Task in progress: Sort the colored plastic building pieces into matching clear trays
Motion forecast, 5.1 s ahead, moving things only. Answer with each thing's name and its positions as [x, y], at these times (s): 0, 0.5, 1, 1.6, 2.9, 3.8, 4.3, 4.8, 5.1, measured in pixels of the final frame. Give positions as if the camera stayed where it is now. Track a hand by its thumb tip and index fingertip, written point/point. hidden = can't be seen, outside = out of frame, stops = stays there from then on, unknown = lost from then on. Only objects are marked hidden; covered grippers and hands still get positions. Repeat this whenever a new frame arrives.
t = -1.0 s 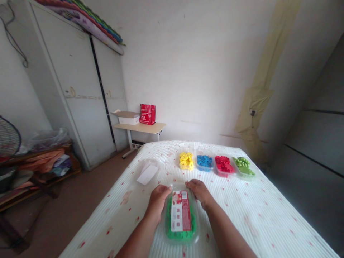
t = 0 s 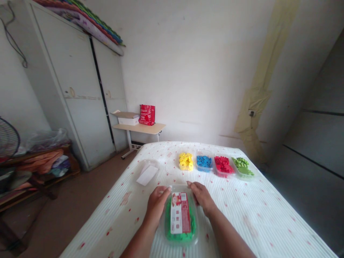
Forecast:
lidded clear tray of dark green pieces: [180, 216] [183, 218] [200, 222] outside [309, 236] stops
clear tray of yellow pieces: [185, 161] [185, 161] [185, 161] [185, 161] [185, 161] [185, 166] [187, 195] [190, 210] [193, 224]
clear lid with brownish-red label: [147, 174] [147, 174] [147, 174] [147, 174] [147, 174] [147, 174] [148, 174] [147, 174] [155, 171]
left hand: [171, 187]/[168, 189] [176, 210]/[174, 198] [180, 211]/[177, 202] [212, 225]/[209, 220] [179, 205]/[182, 202] [146, 193]/[150, 187] [146, 192]/[151, 187] [146, 188]/[149, 185] [148, 187]/[150, 182]
right hand: [189, 181]/[191, 192] [188, 210]/[189, 210] [205, 230]/[203, 221] [342, 253]/[326, 250] unknown

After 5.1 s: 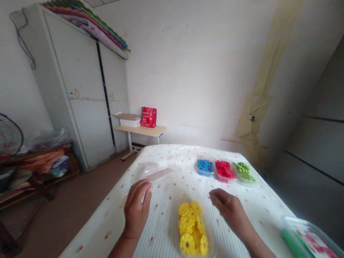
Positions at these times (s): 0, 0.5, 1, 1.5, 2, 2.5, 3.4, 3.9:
clear lid with brownish-red label: [156, 174] [181, 184] [194, 216] [194, 222] stops
left hand: [149, 190]/[151, 185] [156, 188]/[159, 193] [176, 221]/[176, 205] [178, 235]/[179, 212] [178, 194]/[175, 204] [179, 193]/[174, 201] [180, 198]/[177, 205] [185, 229]/[183, 222]
right hand: [211, 196]/[209, 198] [206, 181]/[205, 170] [205, 189]/[201, 185] [201, 194]/[197, 192] [199, 195]/[198, 195] [200, 191]/[205, 198] [202, 198]/[206, 207] [209, 226]/[210, 223]

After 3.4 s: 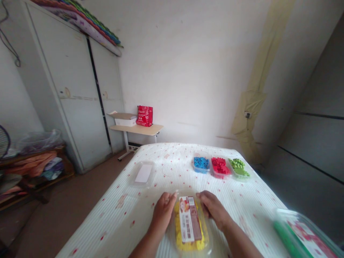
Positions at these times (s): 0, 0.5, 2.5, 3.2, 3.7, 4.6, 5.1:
clear tray of yellow pieces: [190, 226] [190, 228] [241, 207] [250, 199] [251, 194] [251, 187] [255, 188]
clear lid with brownish-red label: [190, 219] [188, 220] [238, 204] [249, 199] [250, 193] [251, 186] [256, 187]
clear tray of lime green pieces: [239, 168] [239, 168] [240, 168] [248, 161] [255, 164] [271, 172] [272, 166]
left hand: [176, 196]/[173, 203] [181, 226]/[179, 219] [236, 210]/[232, 203] [248, 212]/[244, 200] [249, 200]/[246, 200] [252, 192]/[250, 194] [253, 190]/[250, 195]
right hand: [198, 195]/[202, 203] [204, 221]/[205, 219] [249, 171]/[250, 173] [257, 163]/[257, 166] [265, 171]/[265, 174] [281, 184]/[276, 186] [282, 178]/[278, 179]

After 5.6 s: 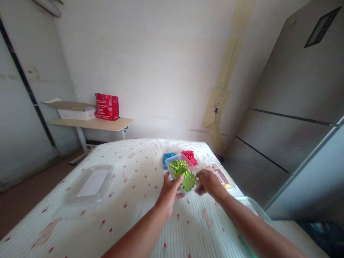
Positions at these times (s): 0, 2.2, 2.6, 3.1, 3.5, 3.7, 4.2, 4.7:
clear tray of lime green pieces: [182, 174] [137, 221] [134, 229] [132, 231] stops
left hand: [181, 175]/[174, 170] [122, 218]/[127, 206] [117, 232]/[122, 226] [97, 198]/[84, 183] [103, 197]/[88, 186] stops
right hand: [197, 177]/[194, 179] [188, 172]/[186, 162] [144, 192]/[147, 185] [150, 190]/[148, 194] [149, 192]/[147, 196] [151, 190]/[149, 196] [148, 215]/[152, 194] [153, 216]/[153, 193]

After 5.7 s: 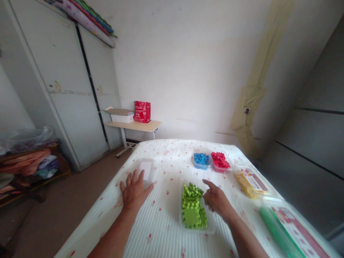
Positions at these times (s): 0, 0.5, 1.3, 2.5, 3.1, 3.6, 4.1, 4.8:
clear tray of lime green pieces: [195, 207] [204, 203] [223, 200] [214, 200] stops
clear tray of blue pieces: [201, 160] [201, 160] [201, 160] [197, 161] [185, 183] [181, 193] [181, 193] [180, 196]
clear lid with red and white label: [145, 170] [145, 170] [145, 170] [145, 170] [145, 170] [145, 170] [144, 169] [155, 160]
left hand: [151, 183]/[142, 171] [150, 184]/[142, 172] [150, 184]/[142, 173] [148, 183]/[141, 174] [152, 183]/[141, 172] [150, 184]/[141, 173] [148, 181]/[141, 170] [136, 175]/[150, 165]
right hand: [206, 195]/[202, 181] [215, 193]/[212, 180] [235, 191]/[230, 180] [193, 164]/[196, 160] [184, 198]/[183, 195] [181, 213]/[180, 212] [185, 213]/[183, 213] [192, 171]/[192, 158]

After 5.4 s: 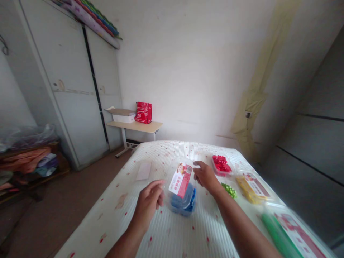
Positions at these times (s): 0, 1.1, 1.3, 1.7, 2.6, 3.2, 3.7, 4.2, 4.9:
clear lid with red and white label: [181, 180] [184, 191] stops
left hand: [163, 185]/[166, 182] [170, 199]/[170, 191] [170, 199]/[171, 192] [172, 196]/[172, 194] [177, 172]/[177, 178] [178, 172]/[177, 178] [174, 195]/[170, 196] [174, 195]/[170, 198] [174, 199]/[169, 202]
right hand: [195, 168]/[192, 165] [195, 181]/[194, 181] [193, 180]/[194, 181] [190, 177]/[195, 178] [195, 176]/[196, 177] [194, 179]/[197, 182] [197, 182]/[196, 183] [195, 183]/[197, 183] [202, 192]/[199, 190]

